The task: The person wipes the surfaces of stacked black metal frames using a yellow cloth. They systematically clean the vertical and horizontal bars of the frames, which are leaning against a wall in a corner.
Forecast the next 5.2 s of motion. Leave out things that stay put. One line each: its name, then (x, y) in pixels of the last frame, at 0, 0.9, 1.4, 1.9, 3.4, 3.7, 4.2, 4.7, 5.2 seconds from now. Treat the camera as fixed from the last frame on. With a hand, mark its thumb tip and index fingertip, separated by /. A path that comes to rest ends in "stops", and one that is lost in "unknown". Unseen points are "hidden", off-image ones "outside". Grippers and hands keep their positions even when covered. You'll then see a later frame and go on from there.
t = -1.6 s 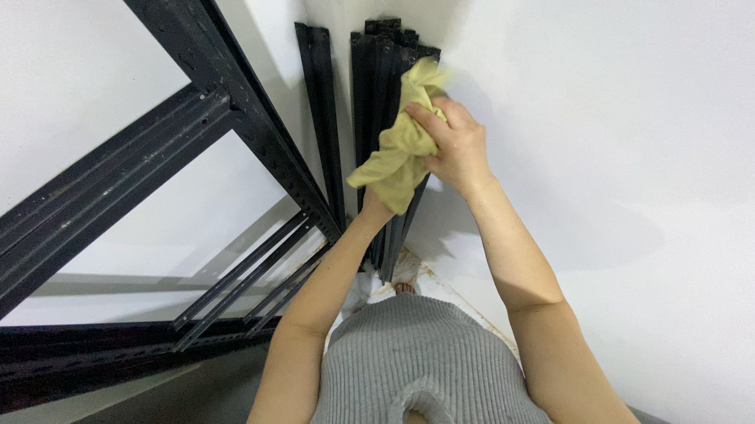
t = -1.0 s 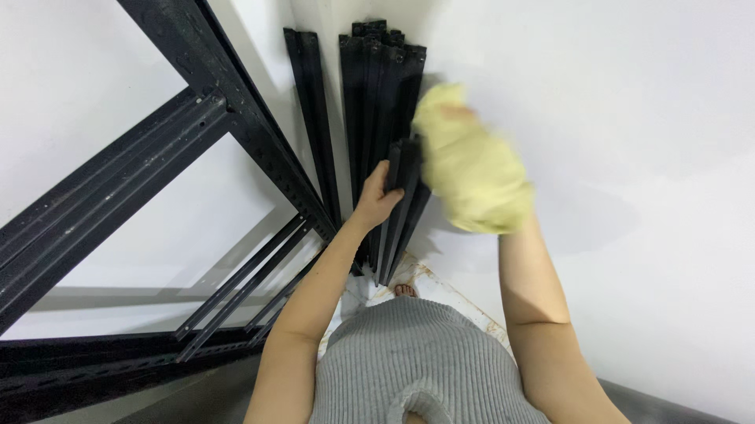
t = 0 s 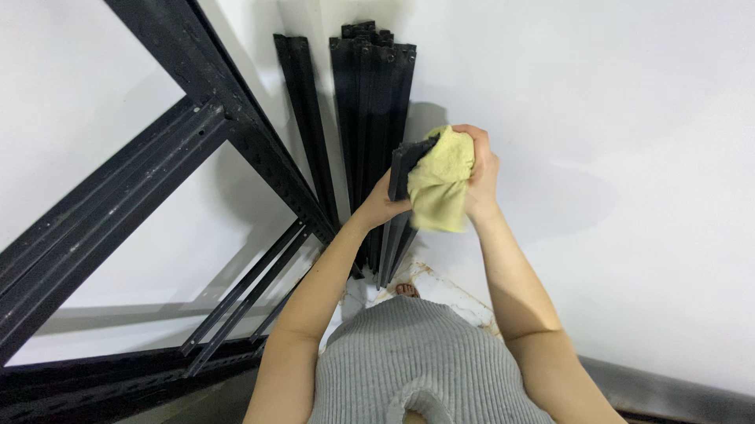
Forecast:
yellow cloth: (440, 179) (456, 278) (604, 360) (662, 413) (405, 209) (413, 209) (428, 189) (435, 227) (409, 210)
bundle of short black metal bars: (403, 183) (527, 231) (742, 355) outside (402, 153) (396, 153) (377, 165) (408, 155) (407, 144)
left hand: (416, 203)/(411, 165) (526, 248)/(520, 238) outside/(747, 372) outside (417, 150)/(402, 142) (413, 147)/(381, 139) (376, 156)/(348, 151) (401, 145)/(391, 134) (415, 137)/(401, 131)
right hand: (433, 165)/(454, 128) (454, 270)/(495, 254) (614, 350)/(671, 361) (669, 411)/(715, 414) (415, 201)/(413, 178) (427, 209)/(430, 185) (458, 184)/(452, 169) (448, 219)/(433, 200) (421, 199)/(410, 187)

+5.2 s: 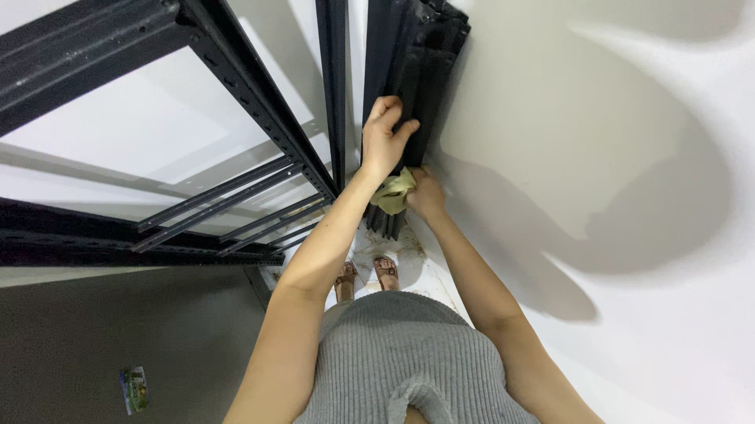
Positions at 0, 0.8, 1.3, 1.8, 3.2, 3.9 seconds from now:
yellow cloth: (394, 192) (399, 222) (386, 175) (408, 208) (311, 217) (100, 48)
bundle of short black metal bars: (415, 124) (402, 120) (381, 113) (417, 116) hidden hidden
left hand: (417, 122)/(404, 108) (402, 128)/(382, 103) (375, 117)/(361, 94) (419, 120)/(407, 105) (271, 192)/(320, 167) outside
right hand: (411, 186)/(408, 169) (416, 207)/(409, 191) (411, 180)/(409, 145) (426, 208)/(424, 186) (335, 236)/(331, 176) (121, 61)/(58, 66)

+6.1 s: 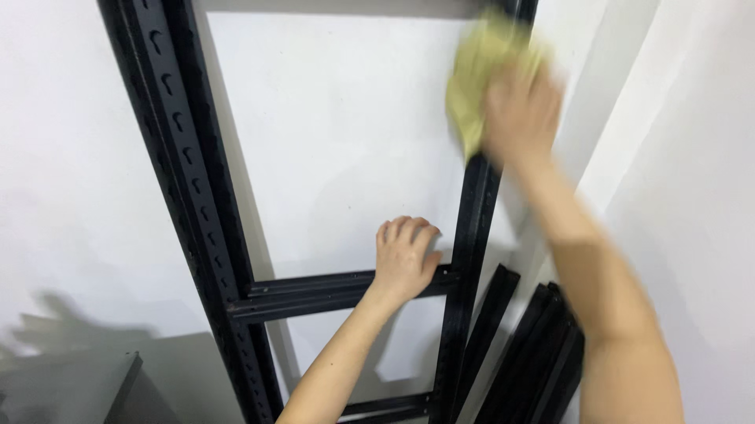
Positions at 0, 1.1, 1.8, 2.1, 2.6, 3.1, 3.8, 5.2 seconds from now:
yellow cloth: (486, 77) (173, 137) (265, 346) outside outside (413, 414) outside outside
left hand: (436, 252)/(436, 231) (133, 331)/(202, 274) (153, 416)/(186, 373) outside outside/(261, 421) outside outside outside
right hand: (498, 92)/(511, 60) (179, 111)/(184, 106) (253, 388)/(252, 371) outside outside (390, 419)/(388, 410) outside outside

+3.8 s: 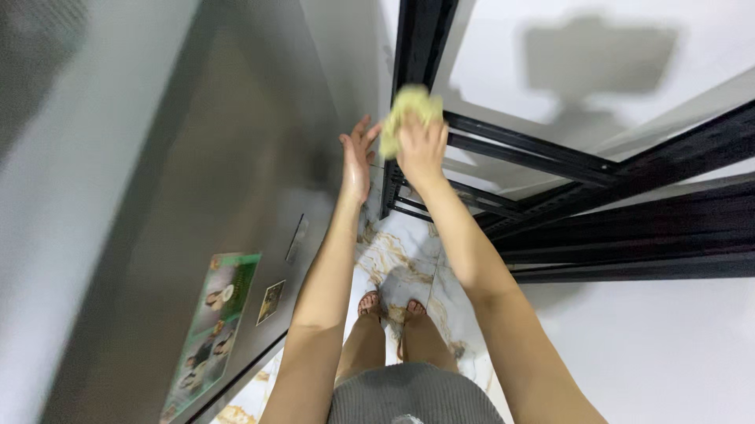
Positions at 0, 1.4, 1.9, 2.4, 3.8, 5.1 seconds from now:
yellow cloth: (408, 115) (446, 185) (399, 188) (413, 188) hidden (473, 240)
left hand: (341, 136)/(366, 119) (355, 182)/(381, 162) (358, 186)/(373, 159) (387, 187)/(378, 167) (489, 214)/(493, 202) (406, 218)/(403, 212)
right hand: (402, 136)/(398, 123) (442, 194)/(450, 184) (391, 207)/(386, 201) (419, 196)/(415, 191) unknown

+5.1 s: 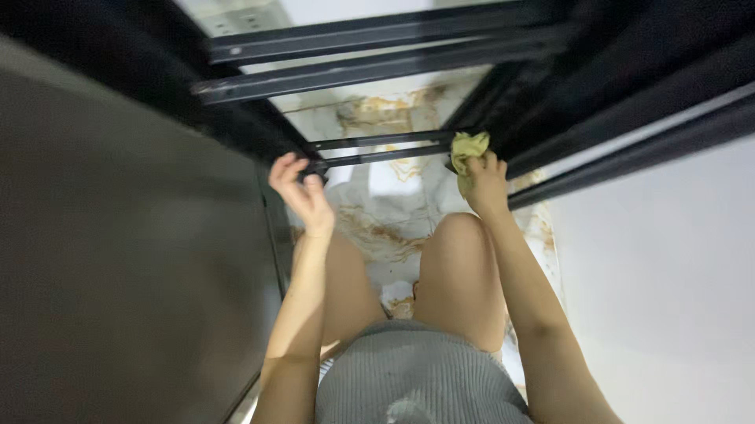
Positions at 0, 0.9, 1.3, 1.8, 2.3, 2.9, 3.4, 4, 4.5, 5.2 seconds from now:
yellow cloth: (467, 153) (313, 174) (352, 156) (379, 149) (401, 190) (321, 181) (313, 176) (328, 211) (323, 187) (326, 216)
left hand: (312, 172)/(302, 161) (223, 177)/(244, 141) (271, 148)/(253, 137) (269, 148)/(252, 138) (273, 151)/(254, 141) (275, 154)/(260, 148) (277, 152)/(256, 141) (274, 152)/(253, 138) (277, 153)/(263, 146) (286, 154)/(273, 145)
right hand: (463, 177)/(463, 161) (323, 207)/(310, 195) (357, 175)/(348, 170) (374, 175)/(369, 158) (419, 186)/(416, 172) (308, 192)/(316, 176) (309, 189)/(308, 170) (318, 216)/(325, 181) (324, 197)/(317, 152) (323, 199)/(326, 187)

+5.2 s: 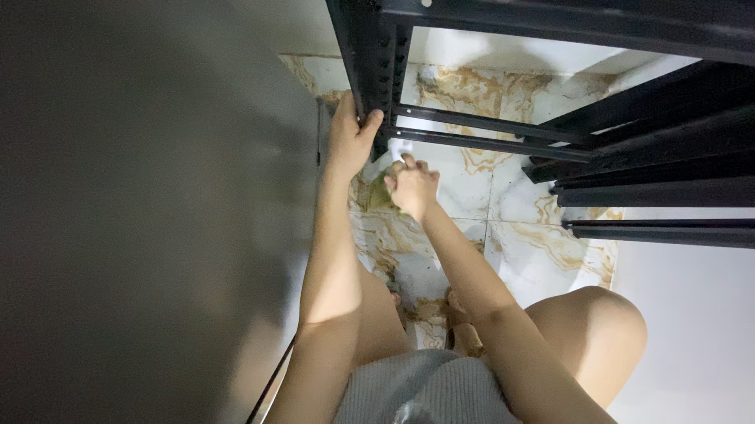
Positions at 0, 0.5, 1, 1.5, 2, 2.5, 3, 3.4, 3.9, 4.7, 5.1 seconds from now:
yellow cloth: (380, 192) (396, 194) (396, 194) (396, 194) (396, 194) (396, 194) (396, 194) (401, 184) (458, 192) (555, 155) (512, 176)
black ladder-like metal frame: (519, 35) (514, 28) (524, 35) (515, 48) (520, 37) (524, 37) (511, 44) (502, 55) stops
left hand: (378, 111)/(364, 96) (376, 109)/(365, 90) (374, 114)/(364, 90) (370, 126)/(360, 107) (369, 124)/(361, 105) (371, 122)/(362, 108) (371, 118)/(358, 111) (373, 118)/(346, 94) (405, 150)/(373, 136) (501, 186)/(523, 143) (503, 184)/(526, 144)
right hand: (390, 174)/(395, 161) (382, 127)/(395, 131) (381, 129)/(397, 136) (382, 156)/(407, 134) (381, 157)/(405, 139) (380, 151)/(398, 132) (381, 147)/(393, 131) (408, 206)/(404, 190) (495, 199)/(507, 191) (560, 183)/(567, 174) (528, 179)/(522, 170)

